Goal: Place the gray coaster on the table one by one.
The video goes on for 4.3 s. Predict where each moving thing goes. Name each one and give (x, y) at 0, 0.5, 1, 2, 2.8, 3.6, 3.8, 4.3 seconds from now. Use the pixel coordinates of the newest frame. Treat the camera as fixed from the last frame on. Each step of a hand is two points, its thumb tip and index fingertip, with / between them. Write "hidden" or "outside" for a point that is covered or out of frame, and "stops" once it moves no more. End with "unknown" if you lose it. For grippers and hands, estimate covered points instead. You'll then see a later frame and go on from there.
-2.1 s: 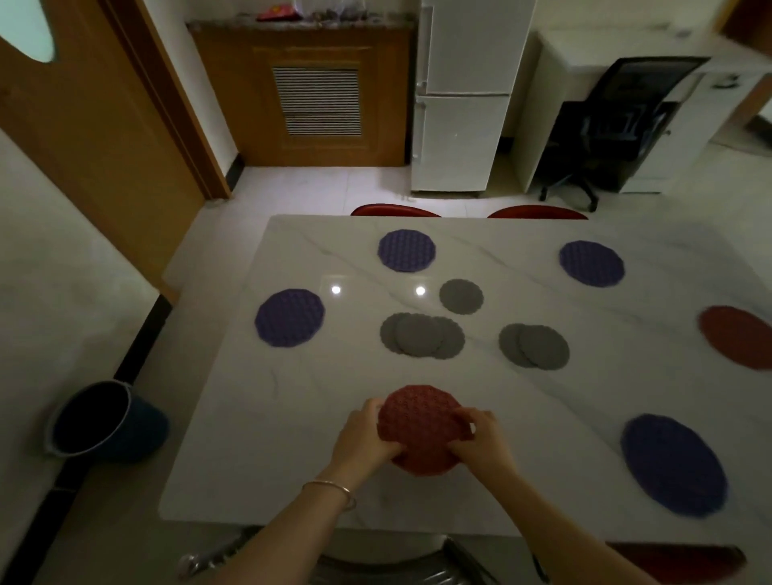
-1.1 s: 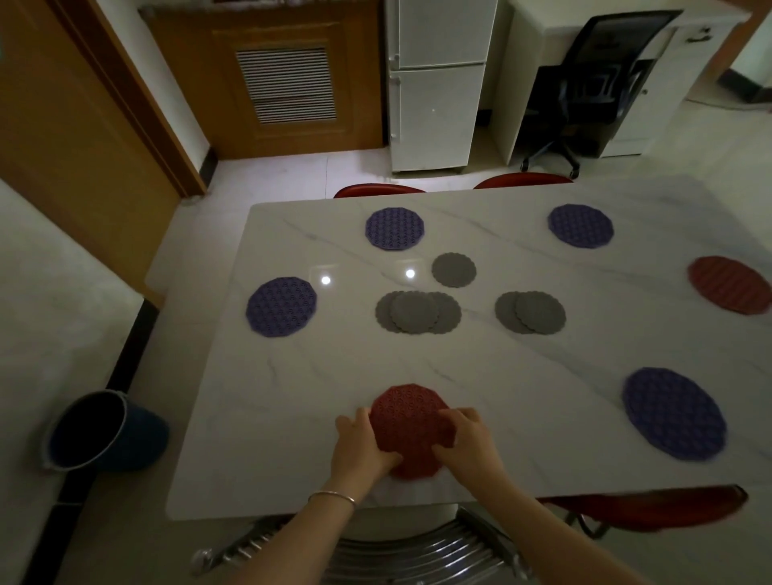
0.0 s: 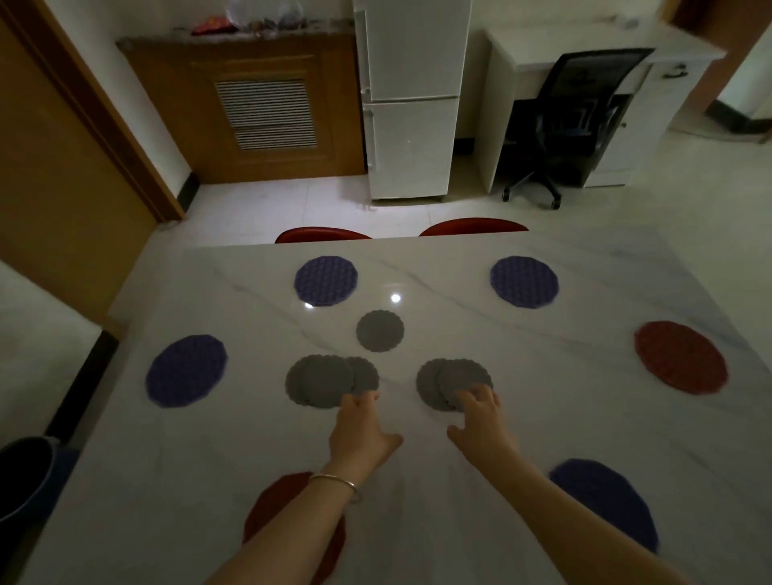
gray scalloped coaster: (464, 381) (464, 380) (425, 372) (360, 440) hidden hidden hidden hidden
gray scalloped coaster: (431, 384) (431, 384) (431, 384) (442, 378) (339, 432) (270, 443) hidden hidden
gray scalloped coaster: (327, 380) (327, 380) (327, 380) (327, 380) (327, 380) (296, 371) (264, 430) (271, 440)
left hand: (405, 433)/(377, 394) (424, 427)/(396, 394) (403, 389)/(404, 388) (334, 452)/(336, 438) (327, 449)/(323, 428) (248, 458)/(238, 441) (246, 451)/(231, 439) (242, 453)/(230, 438)
right hand: (449, 424)/(457, 393) (464, 397)/(460, 378) (441, 395)/(435, 369) (447, 412)/(452, 394) (348, 438)/(341, 421) (300, 380)/(294, 378) (280, 466)/(269, 453) (302, 399)/(291, 367)

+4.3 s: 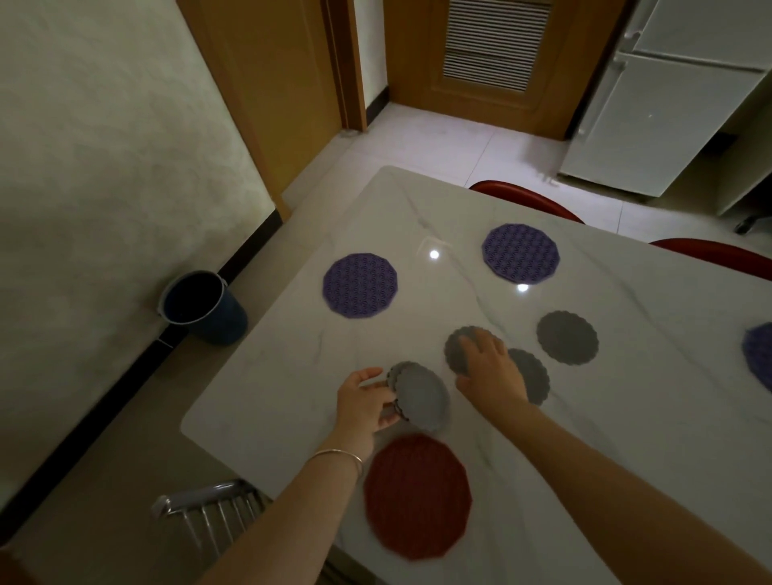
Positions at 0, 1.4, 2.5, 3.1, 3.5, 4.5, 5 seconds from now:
gray scalloped coaster: (468, 349) (443, 394) hidden hidden hidden hidden hidden
gray scalloped coaster: (531, 376) (522, 371) (456, 386) (458, 396) (468, 392) hidden hidden
gray scalloped coaster: (567, 338) (567, 338) (567, 338) (564, 335) (572, 320) (514, 405) (598, 475)
left hand: (396, 396)/(386, 373) (425, 402)/(420, 384) (447, 393)/(435, 378) (447, 403)/(438, 379) (457, 399)/(448, 376) (498, 411)/(490, 390) (578, 477)/(575, 446)
right hand: (462, 371)/(462, 333) (484, 390)/(485, 358) (459, 426)/(452, 398) (562, 360)/(574, 328) (575, 340)/(567, 313) (548, 407)/(561, 386) (598, 517)/(640, 474)

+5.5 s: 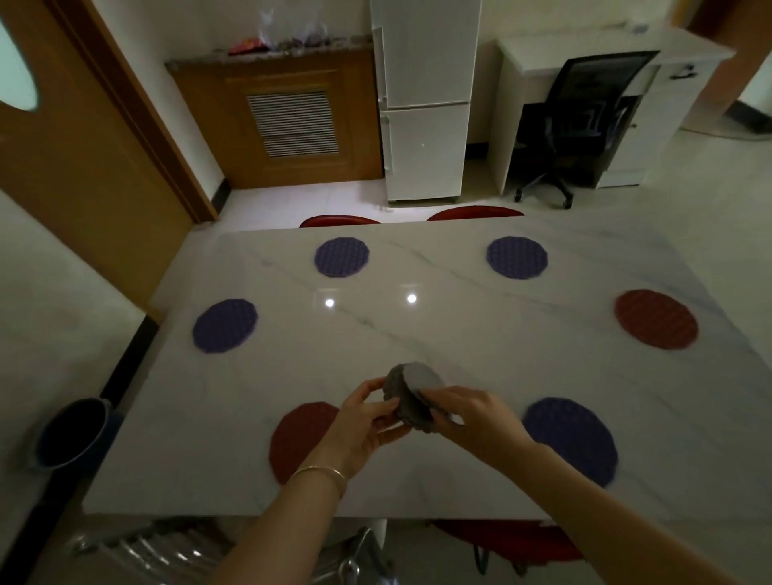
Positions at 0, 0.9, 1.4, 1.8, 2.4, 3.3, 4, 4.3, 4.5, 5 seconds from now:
gray scalloped coaster: hidden hidden hidden hidden hidden (573, 363) (601, 374) (688, 337) (760, 302) (761, 256)
gray scalloped coaster: hidden (298, 422) (329, 415) (459, 377) (624, 329) (660, 404) (671, 445) stops
gray scalloped coaster: (423, 385) (409, 441) stops
left hand: (400, 403)/(400, 385) (270, 438)/(272, 420) (303, 428)/(303, 413) (435, 384)/(445, 374) (628, 324)/(631, 321) (560, 364)/(568, 361) (585, 372)/(587, 372) (669, 330)/(674, 326) (736, 302)/(747, 298) (749, 260)/(749, 254)
right hand: (427, 411)/(417, 388) (436, 513)/(415, 487) (415, 478)/(400, 462) (468, 415)/(478, 368) (656, 355)/(644, 328) (701, 419)/(677, 400) (711, 469)/(679, 429) (745, 369)/(738, 331) (763, 328)/(763, 291) outside

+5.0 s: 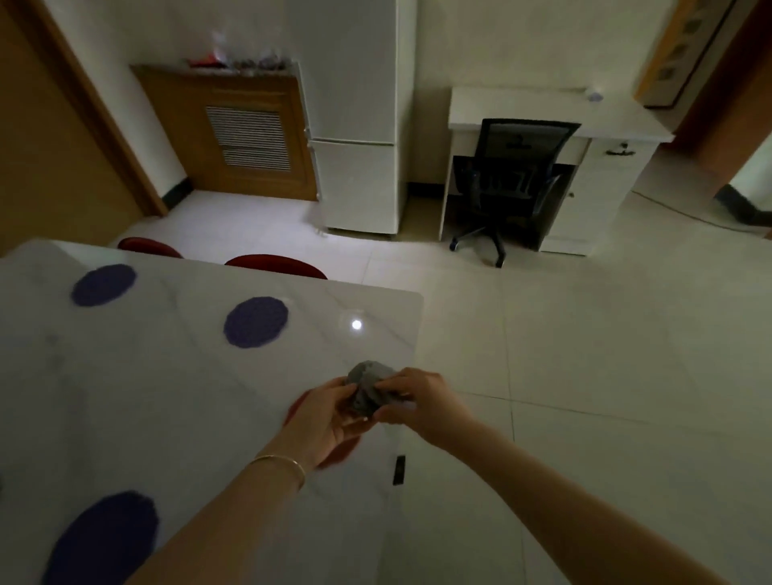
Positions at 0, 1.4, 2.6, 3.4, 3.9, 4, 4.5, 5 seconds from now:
gray scalloped coaster: hidden hidden hidden hidden hidden hidden (173, 256) (222, 280)
gray scalloped coaster: hidden (269, 382) (315, 332) (298, 204) (241, 206) (224, 206) (175, 264) (180, 299)
gray scalloped coaster: (379, 387) (338, 341) (344, 346) stops
left hand: (357, 389)/(369, 381) (257, 392)/(258, 391) (309, 344)/(308, 337) (303, 202)/(296, 215) (243, 212)/(234, 212) (228, 213)/(219, 213) (178, 279)/(169, 284) (238, 290)/(232, 296)
right hand: (376, 411)/(374, 388) (354, 336)/(341, 345) (350, 306)/(329, 295) (313, 193)/(304, 196) (252, 194)/(243, 196) (232, 195)/(224, 198) (163, 248)/(167, 257) (202, 281)/(197, 282)

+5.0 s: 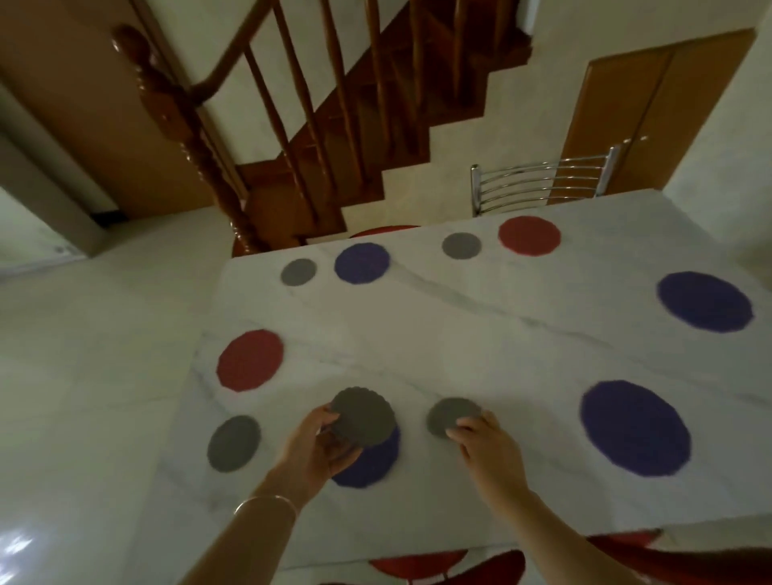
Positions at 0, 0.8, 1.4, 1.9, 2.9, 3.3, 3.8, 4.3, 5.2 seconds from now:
gray scalloped coaster: hidden hidden hidden hidden (667, 386) (681, 397) outside outside (703, 192)
gray scalloped coaster: (362, 417) (427, 417) outside outside (742, 404) stops
left hand: (342, 419)/(346, 409) (411, 423)/(415, 414) outside outside (653, 396)/(646, 384) (664, 407)/(662, 397) outside outside (701, 230)/(694, 234)
right hand: (461, 469)/(452, 450) (483, 439)/(475, 409) outside outside outside/(751, 428) outside/(741, 410) outside outside (713, 183)/(707, 187)

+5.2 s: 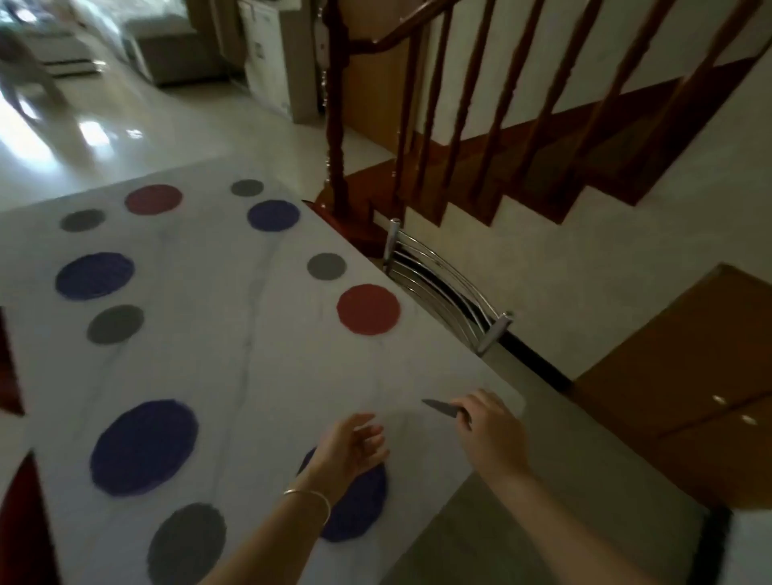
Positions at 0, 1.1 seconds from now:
gray scalloped coaster: (445, 408) (422, 416)
left hand: (376, 419)/(379, 422) (410, 503)/(380, 460)
right hand: (465, 413)/(457, 409) (453, 457)/(439, 447)

